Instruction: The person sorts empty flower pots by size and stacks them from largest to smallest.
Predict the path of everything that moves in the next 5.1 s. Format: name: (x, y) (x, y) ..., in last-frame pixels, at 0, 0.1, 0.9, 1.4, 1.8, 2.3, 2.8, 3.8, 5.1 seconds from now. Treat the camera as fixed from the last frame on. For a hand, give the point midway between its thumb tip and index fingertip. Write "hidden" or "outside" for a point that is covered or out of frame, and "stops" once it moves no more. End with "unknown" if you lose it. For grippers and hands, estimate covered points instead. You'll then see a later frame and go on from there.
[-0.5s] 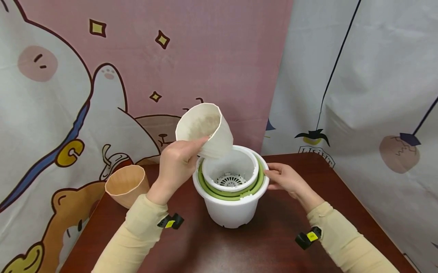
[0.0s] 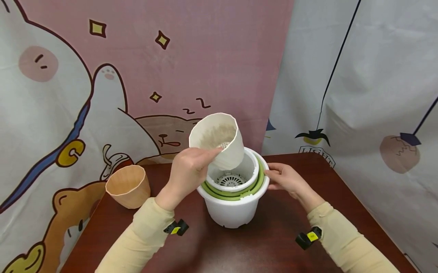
cream faceted flower pot: (218, 140) (219, 142) (226, 155) (228, 162) (228, 165) stops
left hand: (219, 152) (220, 154) (228, 168) (232, 176) (233, 179) (234, 179) (234, 180) (225, 180) (184, 180)

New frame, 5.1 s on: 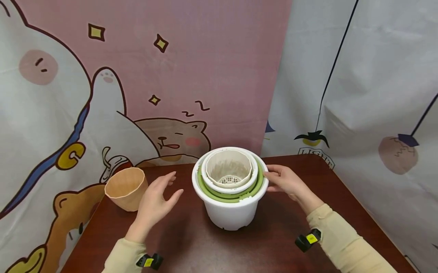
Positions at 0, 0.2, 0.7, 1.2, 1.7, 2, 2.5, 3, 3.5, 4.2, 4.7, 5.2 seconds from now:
left hand: (184, 183) (176, 182) (153, 179) (132, 179) (117, 183) (111, 184) (106, 189) (104, 189) (107, 190) (110, 195) (111, 197) (116, 192)

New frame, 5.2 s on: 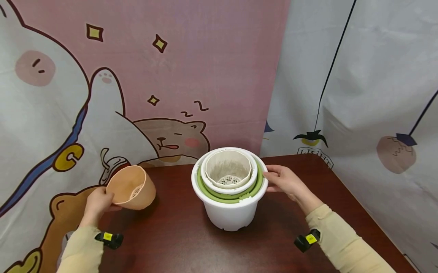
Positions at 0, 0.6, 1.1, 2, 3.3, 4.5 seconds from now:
peach faceted flower pot: (131, 187) (135, 178) (142, 167) (161, 150) (200, 141) (222, 156)
left hand: (115, 193) (118, 183) (125, 170) (142, 150) (182, 137) (207, 149)

